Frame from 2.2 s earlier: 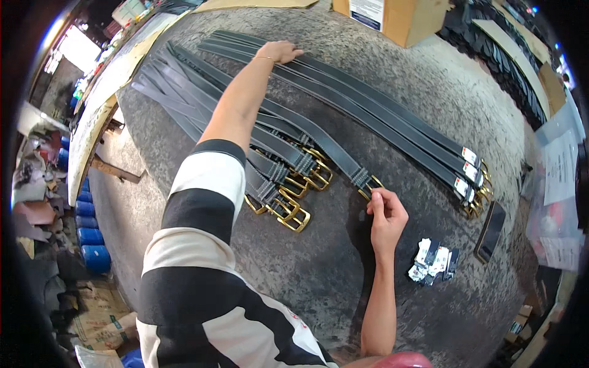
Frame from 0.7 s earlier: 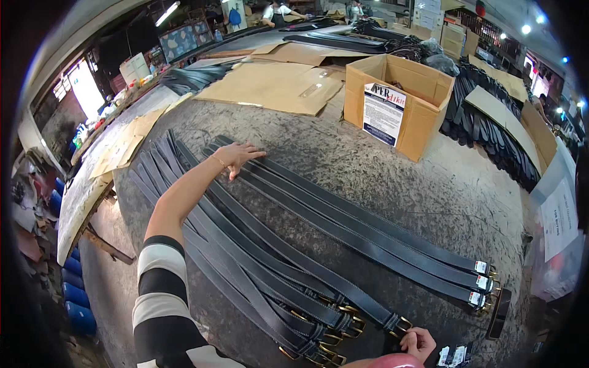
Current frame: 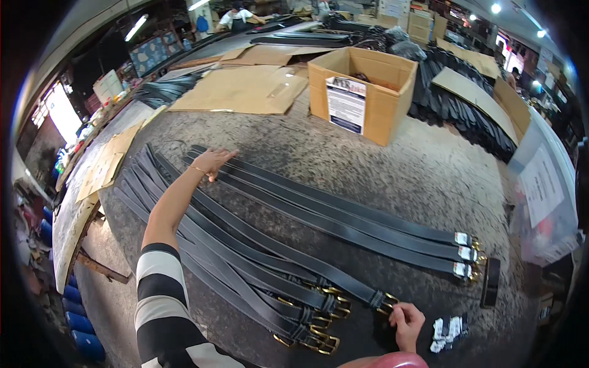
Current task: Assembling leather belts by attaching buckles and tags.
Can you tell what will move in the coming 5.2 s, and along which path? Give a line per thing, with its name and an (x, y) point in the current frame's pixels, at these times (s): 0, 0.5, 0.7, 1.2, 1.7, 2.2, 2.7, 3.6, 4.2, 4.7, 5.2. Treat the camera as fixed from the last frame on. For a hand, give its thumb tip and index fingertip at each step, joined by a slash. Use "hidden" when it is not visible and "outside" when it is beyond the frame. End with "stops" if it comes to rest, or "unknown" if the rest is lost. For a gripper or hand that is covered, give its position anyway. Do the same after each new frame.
black leather belt with gold buckle: (210, 262) (210, 262) (210, 262) (210, 262) (210, 262) (210, 262) (210, 262) (210, 262) (202, 259) (194, 311) (222, 349)
left hand: (208, 184)/(235, 154) (339, 263)/(335, 220) (369, 336)/(366, 306) (333, 356)/(332, 337) (334, 354)/(331, 338) (346, 359)/(344, 342) (340, 360)/(337, 343) (324, 343)/(320, 330) (284, 295)/(280, 276) (287, 350)/(291, 337) outside
right hand: (397, 308)/(392, 310) (395, 292)/(390, 293) (398, 301)/(399, 296) outside/(365, 367) outside outside outside outside outside outside outside

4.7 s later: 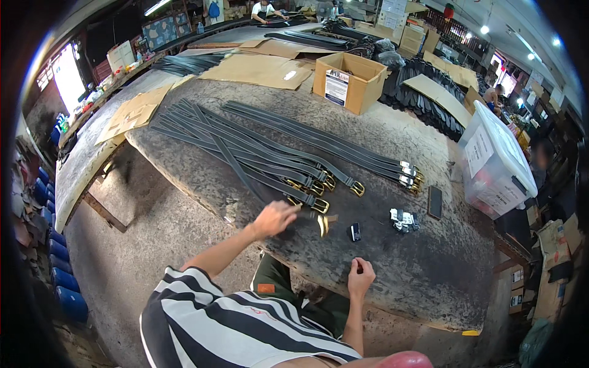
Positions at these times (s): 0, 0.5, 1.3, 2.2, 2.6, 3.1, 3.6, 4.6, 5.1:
black leather belt with gold buckle: (241, 175) (254, 204) (256, 194) (269, 215) (272, 211) (267, 206) stops
left hand: (295, 218)/(298, 207) (316, 268)/(323, 256) (324, 273)/(332, 258) (255, 195)/(253, 190) (245, 176)/(233, 175) (228, 168)/(220, 174) (214, 182)/(209, 184) (195, 162)/(184, 160) (265, 214)/(260, 197)
right hand: (356, 260)/(358, 259) (364, 263)/(363, 261) (364, 265)/(365, 266) (399, 272)/(400, 270) (405, 272)/(406, 271) stops

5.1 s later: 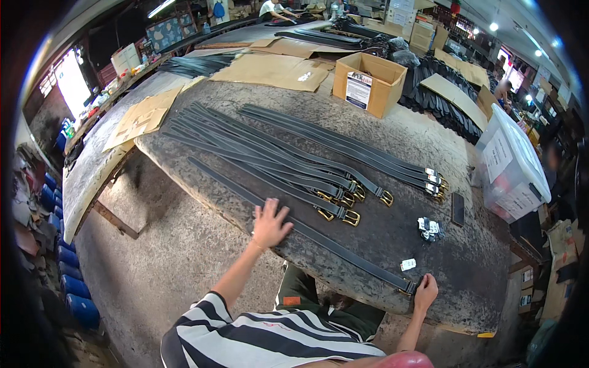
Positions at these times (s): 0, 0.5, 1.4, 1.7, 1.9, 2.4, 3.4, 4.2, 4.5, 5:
black leather belt with gold buckle: (296, 224) (290, 221) (297, 224) (294, 223) (296, 223) (300, 226) (299, 229) (328, 244) stops
small white and black tag: (408, 264) (408, 264) (373, 272) hidden hidden hidden (385, 276) (393, 283) (394, 283) (401, 281)
left hand: (291, 226)/(285, 208) (397, 276)/(405, 248) (379, 272)/(376, 269) (370, 270)/(368, 266) (373, 272)/(370, 268) (387, 277)/(387, 273) (386, 278)/(382, 275) (395, 284)/(394, 281) (395, 283)/(394, 280) (399, 291)/(407, 276)
right hand: (427, 277)/(429, 275) (431, 262)/(431, 258) (406, 278)/(407, 276) (389, 278)/(389, 276) (391, 279)/(391, 277) (405, 284)/(407, 283) (405, 286)/(406, 283) (410, 302)/(414, 299) (405, 298)/(407, 295) (404, 293)/(408, 292)

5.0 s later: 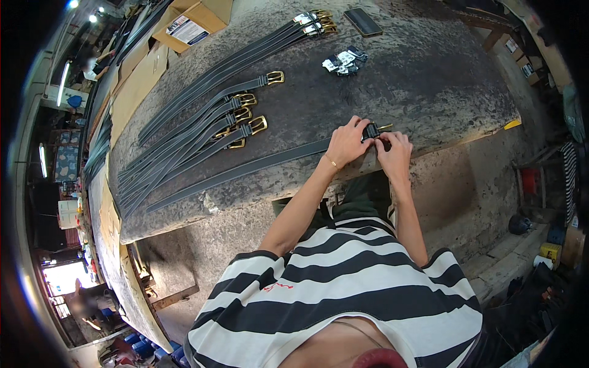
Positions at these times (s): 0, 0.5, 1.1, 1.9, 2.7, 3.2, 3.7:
black leather belt with gold buckle: (265, 163) (263, 164) (269, 162) (273, 161) (262, 164) (255, 161) (244, 166)
small white and black tag: (351, 138) (352, 131) (359, 137) hidden hidden (374, 128) (372, 137)
left hand: (371, 143)/(366, 123) (369, 133)/(361, 113) (374, 141)/(368, 121) (380, 143)/(385, 136) (386, 142)/(387, 134) (378, 130)/(375, 122) (368, 140)/(370, 134)
right hand: (379, 140)/(382, 136) (383, 126)/(374, 121) (388, 127)/(393, 116) (391, 142)/(390, 124) (391, 136)/(397, 125) (399, 131)/(404, 128) (379, 129)/(380, 124)

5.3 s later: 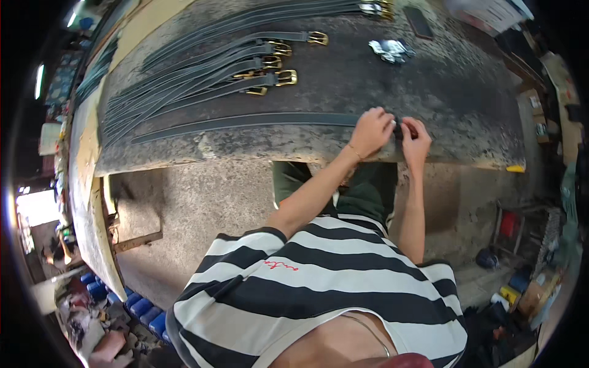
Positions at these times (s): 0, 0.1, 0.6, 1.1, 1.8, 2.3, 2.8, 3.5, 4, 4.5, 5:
black leather belt with gold buckle: (271, 119) (265, 119) (270, 117) (273, 120) (250, 121) (247, 121) (246, 119) (248, 120) (246, 120) (258, 120) (271, 117)
small white and black tag: (393, 123) (393, 125) (388, 121) (389, 122) (389, 114) (391, 108) (396, 123) (391, 115) (390, 115) (389, 116) (393, 121)

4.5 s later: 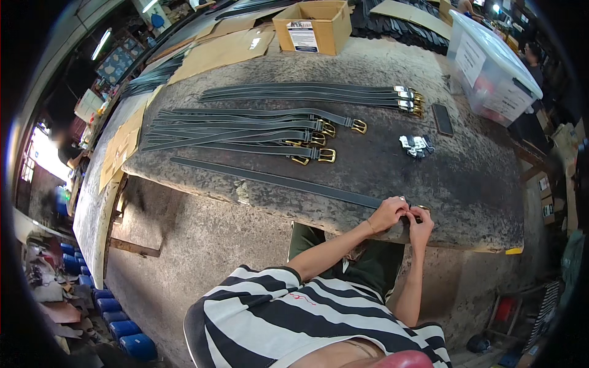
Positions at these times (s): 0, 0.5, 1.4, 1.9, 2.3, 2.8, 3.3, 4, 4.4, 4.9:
black leather belt with gold buckle: (293, 184) (306, 184) (310, 186) (306, 186) stops
right hand: (409, 214)/(413, 209) (415, 211)/(418, 204) (408, 216)/(410, 206) (402, 213)/(407, 204) (404, 213)/(407, 203) (407, 214)/(408, 207) (408, 214)/(409, 208) (402, 208)/(407, 198) stops

